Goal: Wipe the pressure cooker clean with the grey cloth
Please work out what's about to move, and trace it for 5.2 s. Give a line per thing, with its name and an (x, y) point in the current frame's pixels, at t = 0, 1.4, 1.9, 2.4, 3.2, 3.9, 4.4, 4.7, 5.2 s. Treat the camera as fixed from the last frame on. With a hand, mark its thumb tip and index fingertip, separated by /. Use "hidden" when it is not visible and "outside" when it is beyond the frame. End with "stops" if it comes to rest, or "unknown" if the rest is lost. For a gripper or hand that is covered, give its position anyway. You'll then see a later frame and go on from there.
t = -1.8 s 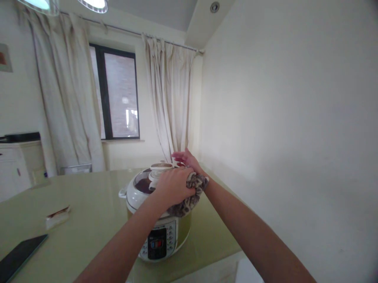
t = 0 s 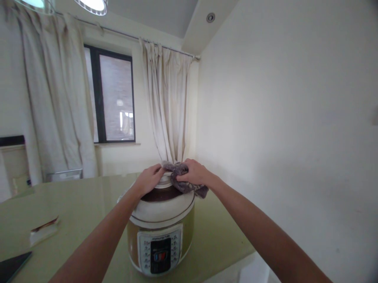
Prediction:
grey patterned cloth: (184, 180) (183, 172) (185, 194) (183, 171) (163, 195) (199, 218) (175, 224) (149, 226) (191, 227)
left hand: (165, 167)/(167, 172) (172, 173)/(168, 170) (163, 165)/(166, 169) (160, 168)/(164, 171) (158, 165)/(165, 169) (161, 164)/(166, 167) (162, 166)/(165, 167) stops
right hand: (176, 178)/(177, 172) (174, 164)/(178, 161) (177, 187)/(176, 178) (175, 165)/(178, 161) (157, 202)/(160, 188) (196, 218)/(195, 210) (171, 230)/(172, 214) (136, 257)/(141, 241) (188, 229)/(191, 215)

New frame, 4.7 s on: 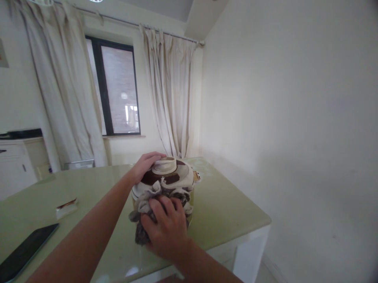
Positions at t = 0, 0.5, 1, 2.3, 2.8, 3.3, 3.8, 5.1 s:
grey patterned cloth: (152, 206) (190, 209) (188, 170) (183, 173) (172, 186) (158, 181) (150, 166) (142, 171)
left hand: (164, 156)/(167, 157) (164, 156)/(166, 157) (164, 157)/(167, 157) (134, 176)/(139, 173) (135, 175)/(140, 175) (159, 184)/(143, 155) (157, 169)/(158, 155) (151, 170)/(142, 171)
right hand: (142, 230)/(145, 218) (187, 210)/(190, 199) (179, 161)/(182, 160) (173, 164)/(175, 162) (163, 181)/(166, 173) (145, 158)/(140, 144) (164, 154)/(163, 162) (158, 162)/(161, 160)

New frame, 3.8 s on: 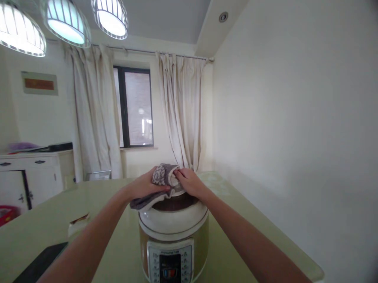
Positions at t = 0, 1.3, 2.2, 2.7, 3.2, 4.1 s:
grey patterned cloth: (158, 185) (151, 189) (152, 192) (153, 176) (152, 183) (178, 214)
left hand: (165, 190)/(167, 172) (159, 189)/(150, 190) (158, 188)/(153, 185) (159, 176)/(155, 177) (158, 184)/(153, 182) (183, 221)/(180, 203)
right hand: (173, 171)/(173, 180) (167, 180)/(170, 178) (175, 180)/(172, 179) (170, 182)/(172, 176) (171, 182)/(173, 178) (174, 174)/(174, 175)

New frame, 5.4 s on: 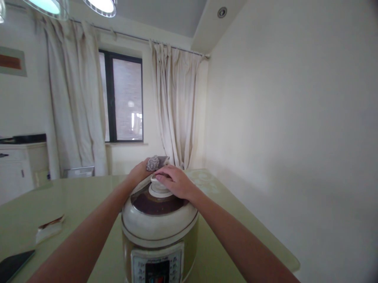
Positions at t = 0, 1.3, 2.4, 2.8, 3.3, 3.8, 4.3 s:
grey patterned cloth: (154, 165) (167, 194) (155, 166) (143, 175) (142, 196) (167, 203) (160, 201)
left hand: (158, 170)/(155, 161) (172, 201)/(170, 192) (159, 169)/(159, 169) (151, 173)/(146, 177) (149, 191)/(146, 186) (170, 205)/(170, 190) (163, 201)/(164, 188)
right hand: (156, 176)/(153, 175) (167, 164)/(165, 170) (164, 165)/(162, 169) (160, 175)/(162, 174) (164, 165)/(167, 175) (169, 161)/(165, 173) (194, 161)/(184, 159)

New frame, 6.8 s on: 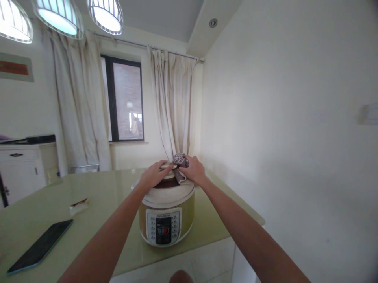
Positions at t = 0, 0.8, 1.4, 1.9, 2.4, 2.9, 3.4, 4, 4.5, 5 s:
grey patterned cloth: (180, 162) (182, 165) (183, 169) (183, 169) (163, 185) (161, 167) (156, 160) (136, 176) (157, 162) (150, 171)
left hand: (172, 165)/(168, 163) (171, 165)/(168, 163) (171, 165)/(168, 164) (171, 164)/(169, 164) (162, 187)/(159, 167) (157, 174)/(154, 162) (153, 165)/(156, 157) (139, 173)/(138, 174) (159, 163)/(159, 163) (154, 171)/(153, 171)

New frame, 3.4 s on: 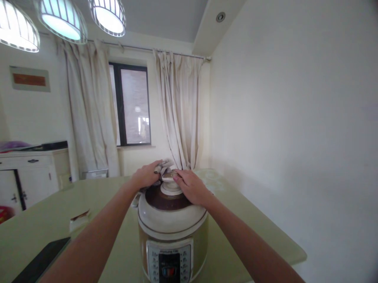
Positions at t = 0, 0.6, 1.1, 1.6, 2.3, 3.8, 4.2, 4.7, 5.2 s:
grey patterned cloth: (161, 169) (137, 190) (162, 172) (153, 185) (154, 181) (153, 181) (159, 184) (154, 181) (154, 175)
left hand: (158, 175)/(161, 165) (141, 187)/(140, 187) (164, 173)/(165, 173) (157, 185)/(157, 184) (159, 181)/(161, 180) (162, 185)/(162, 182) (164, 191)/(162, 190) (162, 185)/(162, 183) (165, 176)/(164, 177)

